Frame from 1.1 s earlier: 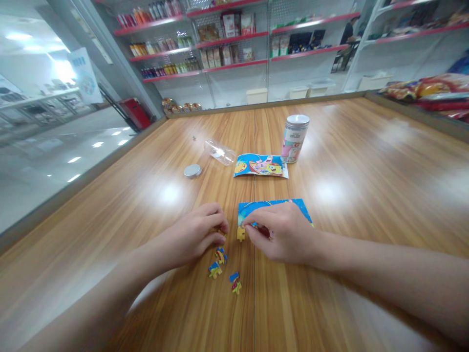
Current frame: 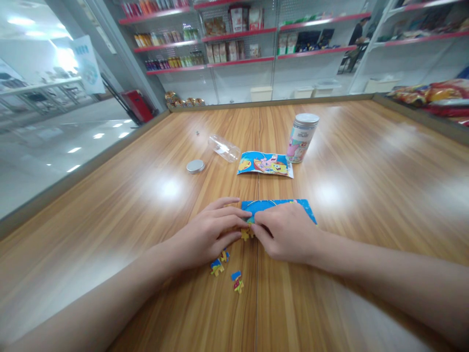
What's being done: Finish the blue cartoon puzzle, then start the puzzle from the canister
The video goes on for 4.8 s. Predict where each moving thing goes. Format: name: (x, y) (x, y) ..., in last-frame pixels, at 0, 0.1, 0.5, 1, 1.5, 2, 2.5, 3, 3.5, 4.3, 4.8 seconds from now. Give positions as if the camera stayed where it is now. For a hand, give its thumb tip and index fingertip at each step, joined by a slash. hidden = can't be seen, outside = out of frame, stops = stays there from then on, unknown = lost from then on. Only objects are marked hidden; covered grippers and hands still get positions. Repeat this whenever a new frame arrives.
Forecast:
mostly blue puzzle piece: hidden hidden hidden hidden hidden (210, 220) (221, 221) (224, 223) (236, 242) (242, 246) (255, 226)
left hand: (241, 234)/(250, 231) (241, 234)/(250, 231) (242, 234)/(248, 234) (241, 233)/(247, 234) (241, 233)/(248, 235) (213, 208)/(210, 208) (218, 224)/(219, 221) (220, 223)/(223, 222) (234, 239)/(233, 242) (239, 246)/(239, 250) (240, 250)/(256, 233)
right hand: (253, 226)/(262, 231) (254, 226)/(263, 233) (253, 225)/(259, 231) (259, 214)/(265, 220) (257, 228)/(253, 228) (260, 222)/(256, 224) (259, 223)/(255, 225) (259, 222)/(257, 224) (262, 210)/(260, 211) (249, 248)/(255, 249) (265, 225)/(267, 229)

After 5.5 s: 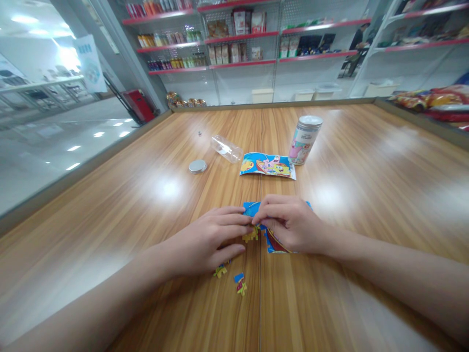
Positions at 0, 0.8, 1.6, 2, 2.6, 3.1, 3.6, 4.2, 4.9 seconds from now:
mostly blue puzzle piece: (254, 224) (261, 260) (260, 269) stops
blue and yellow corner puzzle piece: (220, 270) (220, 270) (220, 270) (221, 269) (234, 272) (244, 262) (246, 244) stops
left hand: (244, 249)/(256, 239) (226, 215)/(225, 220) (225, 241)/(227, 248) (220, 270)/(212, 265) (224, 266)/(238, 276) (235, 263)/(248, 262) (241, 248)/(244, 241) (243, 256)/(251, 241) (223, 257)/(219, 254)
right hand: (264, 219)/(255, 226) (260, 219)/(256, 220) (257, 258)/(269, 258) (258, 241)/(264, 246) (259, 236)/(263, 243) (258, 236)/(263, 244) (257, 235)/(263, 241) (261, 237)/(254, 238) (264, 221)/(260, 222)

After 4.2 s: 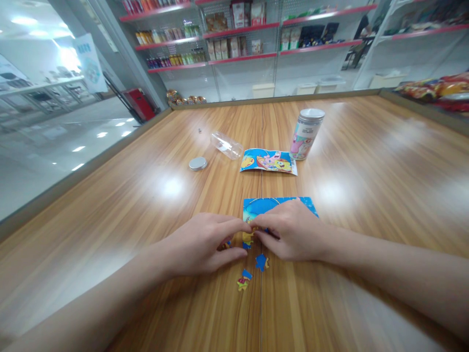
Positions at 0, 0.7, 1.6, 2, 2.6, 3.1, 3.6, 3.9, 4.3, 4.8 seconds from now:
orange, yellow and blue puzzle piece: (226, 244) (227, 255) (232, 257) (233, 262) (249, 222) (233, 227) (230, 234) (230, 234) (230, 234) (232, 229)
blue, red and yellow puzzle piece: (244, 280) (244, 280) (244, 280) (244, 280) (244, 280) (244, 280) (253, 256) (258, 243) stops
left hand: (244, 252)/(252, 237) (224, 253)/(221, 251) (226, 257)/(229, 259) (223, 256)/(229, 260) (246, 224)/(246, 224) (233, 227)/(235, 229) (241, 241)/(248, 245) (237, 247)/(249, 243) (237, 245)/(250, 227) (227, 233)/(226, 230)
right hand: (262, 233)/(255, 234) (264, 217)/(260, 219) (263, 222)/(259, 223) (265, 221)/(259, 221) (257, 224)/(253, 226) (256, 272)/(250, 263) (254, 266)/(264, 263) (272, 234)/(269, 237) (278, 220)/(279, 221) (278, 260)/(294, 249)

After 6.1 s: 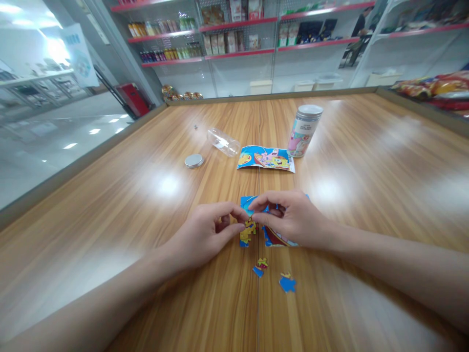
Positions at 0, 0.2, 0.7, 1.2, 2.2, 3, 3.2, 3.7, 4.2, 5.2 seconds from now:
blue, red and yellow puzzle piece: (260, 267) (260, 267) (260, 267) (260, 267) (263, 278) (254, 226) (250, 229) (253, 242) (251, 239) (251, 238)
left hand: (243, 225)/(245, 223) (246, 228)/(246, 225) (250, 220)/(248, 215) (244, 227)/(251, 229) (266, 283)/(266, 275) (250, 230)/(249, 227) (245, 230)/(248, 225) (242, 235)/(245, 238) stops
right hand: (253, 217)/(251, 213) (252, 214)/(251, 210) (256, 214)/(253, 212) (263, 221)/(261, 225) (268, 221)/(264, 225) (262, 225)/(257, 223) (258, 228)/(255, 231) (261, 238)/(253, 242) (256, 244)/(255, 242) (257, 238)/(265, 242)

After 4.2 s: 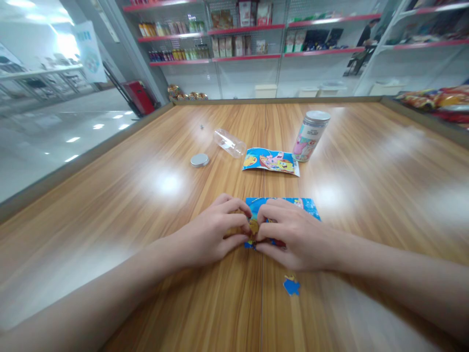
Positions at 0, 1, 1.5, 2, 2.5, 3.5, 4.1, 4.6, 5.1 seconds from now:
mostly blue puzzle piece: (292, 286) (292, 286) (276, 293) (269, 256) (271, 263) (267, 242) (265, 244) (263, 245) hidden
left hand: (246, 236)/(249, 239) (247, 234)/(249, 239) (250, 251)/(257, 253) (252, 250)/(261, 252) (251, 250)/(259, 252) (249, 251)/(258, 254) (250, 251)/(260, 252) (250, 251)/(258, 253) (250, 250)/(263, 256)
right hand: (260, 245)/(259, 244) (262, 240)/(269, 244) (284, 296)/(288, 288) (276, 267)/(282, 253) (275, 270)/(278, 263) (268, 246)/(267, 237) (271, 235)/(268, 243) (274, 241)/(274, 245) (269, 242)/(270, 242)

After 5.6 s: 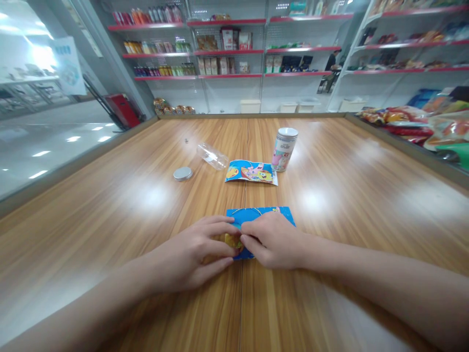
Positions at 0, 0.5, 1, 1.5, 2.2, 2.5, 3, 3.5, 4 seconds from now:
cartoon reference picture sheet: (251, 172) (251, 172) (251, 172) (251, 172) (252, 172) (256, 175) (262, 183) (264, 192) (259, 191)
cylindrical puzzle canister: (284, 150) (284, 150) (284, 150) (284, 150) (284, 150) (287, 148) (298, 147) stops
left hand: (228, 259)/(238, 263) (229, 251)/(243, 244) (234, 188)/(238, 176) (258, 245)/(275, 209) (248, 199)/(249, 183) (252, 203)/(260, 189) (254, 210)/(260, 188) (248, 203)/(259, 199) (245, 196)/(255, 189)
right hand: (246, 240)/(252, 246) (249, 262)/(252, 262) (290, 173)/(302, 186) (283, 208)/(289, 204) (282, 168)/(295, 155) (275, 164)/(279, 158) (286, 160)/(295, 155) unknown

